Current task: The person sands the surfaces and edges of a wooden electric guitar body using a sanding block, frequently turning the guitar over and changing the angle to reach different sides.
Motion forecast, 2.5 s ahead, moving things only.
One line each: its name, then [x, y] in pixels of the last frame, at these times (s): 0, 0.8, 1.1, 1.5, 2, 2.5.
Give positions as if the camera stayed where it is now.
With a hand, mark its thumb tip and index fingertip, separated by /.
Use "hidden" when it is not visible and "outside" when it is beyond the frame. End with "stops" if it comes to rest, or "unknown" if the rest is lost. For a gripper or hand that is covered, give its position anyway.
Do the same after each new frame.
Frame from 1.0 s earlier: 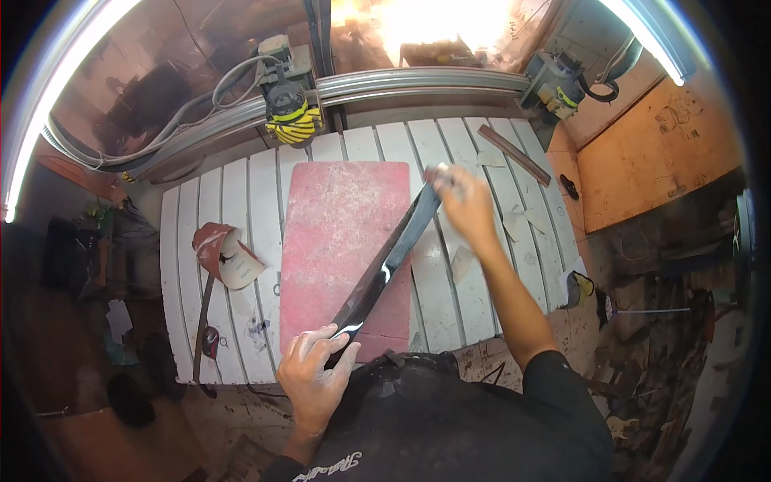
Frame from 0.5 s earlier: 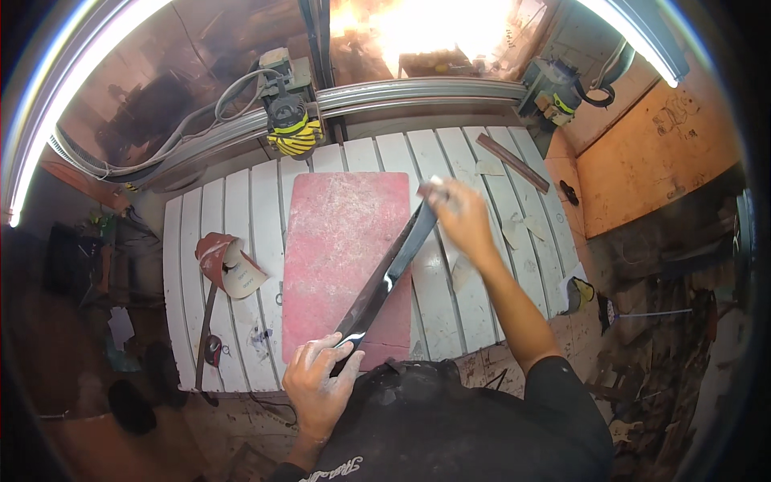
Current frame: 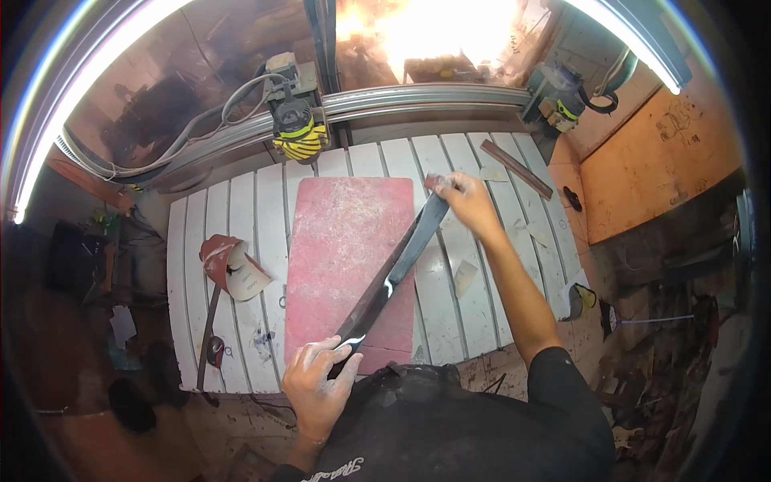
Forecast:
small sanding block: [437, 183] [414, 201] [417, 209] [423, 203] [442, 192] [407, 232]
right hand: [433, 192]/[429, 187] [423, 203]/[416, 196] [425, 207]/[424, 199] [430, 208]/[432, 206] [434, 217]/[430, 202] [411, 242]/[408, 229]

